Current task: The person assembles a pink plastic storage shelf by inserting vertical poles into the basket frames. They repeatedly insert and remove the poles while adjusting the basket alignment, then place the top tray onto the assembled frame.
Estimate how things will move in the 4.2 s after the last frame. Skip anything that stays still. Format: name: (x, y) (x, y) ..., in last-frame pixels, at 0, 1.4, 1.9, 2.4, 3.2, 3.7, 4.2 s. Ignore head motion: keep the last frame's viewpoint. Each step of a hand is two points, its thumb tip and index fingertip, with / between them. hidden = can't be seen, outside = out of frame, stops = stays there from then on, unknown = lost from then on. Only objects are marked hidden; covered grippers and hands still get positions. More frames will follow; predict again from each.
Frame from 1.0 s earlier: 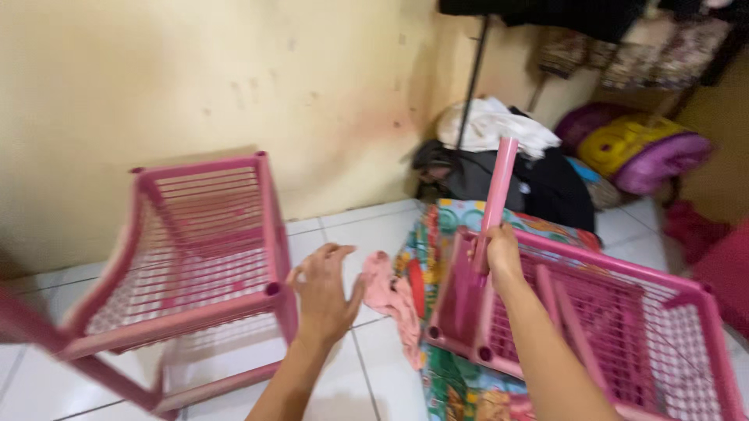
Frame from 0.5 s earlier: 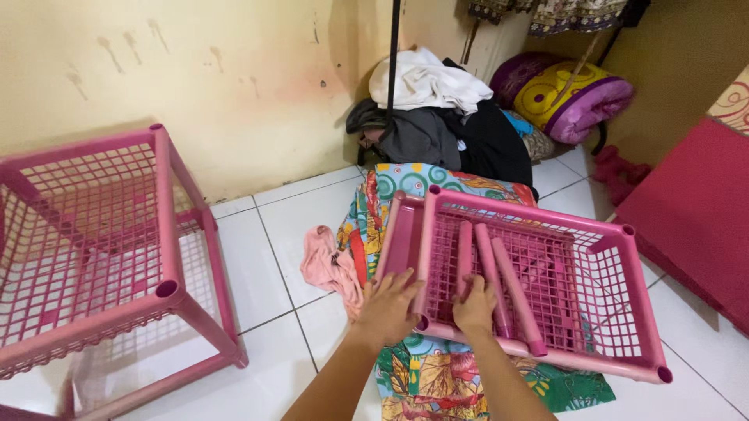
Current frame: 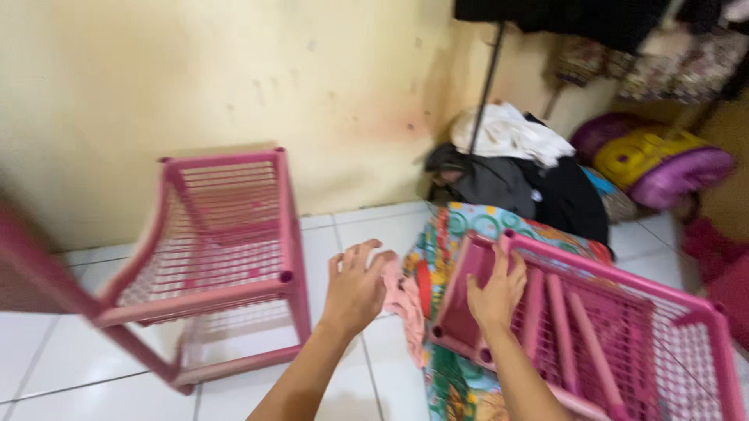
pink two-tier basket shelf: (211, 267) (251, 249) (205, 271) (206, 266) stops
pink plastic pole: (35, 263) (97, 269) (177, 266) (231, 244) (213, 233) (247, 233) (248, 230)
left hand: (379, 283)/(391, 256) (249, 319)/(254, 299) (289, 323)/(279, 302) (302, 312)/(288, 293) (304, 300)/(287, 279) stops
right hand: (468, 276)/(496, 246) (223, 294)/(234, 266) (261, 261)/(265, 272) (286, 253)/(288, 261) (274, 245)/(287, 247) (281, 243)/(286, 249) (280, 244)/(291, 244)

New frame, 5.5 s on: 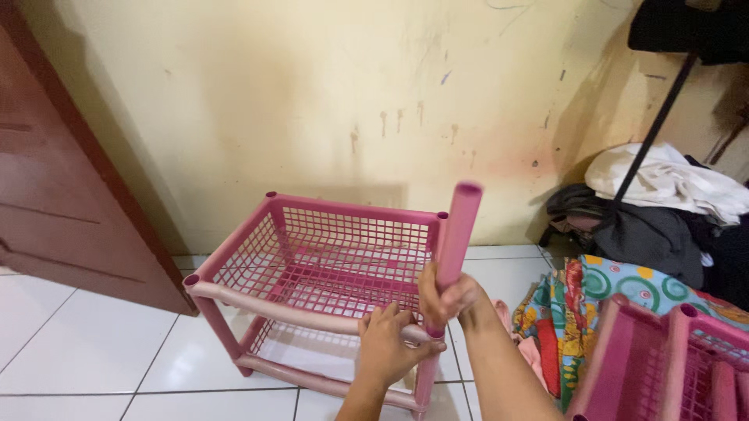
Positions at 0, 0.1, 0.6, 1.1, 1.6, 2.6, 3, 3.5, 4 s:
pink two-tier basket shelf: (322, 290) (323, 290) (318, 283) (365, 301) (365, 301) (335, 299) (344, 300) stops
pink plastic pole: (452, 255) (486, 215) (571, 239) outside outside outside hidden hidden hidden
left hand: (444, 352)/(415, 328) (444, 353)/(416, 328) (433, 347)/(400, 319) (634, 400)/(624, 341) outside/(685, 411) (222, 322)/(181, 312) (227, 326)/(229, 320) (267, 343)/(272, 332) (258, 343)/(265, 330)
right hand: (450, 303)/(442, 307) (472, 265)/(458, 278) (571, 236)/(544, 240) (733, 416)/outside outside (444, 312)/(443, 316) (446, 300)/(490, 297) (311, 343)/(315, 313) (277, 344)/(277, 326)

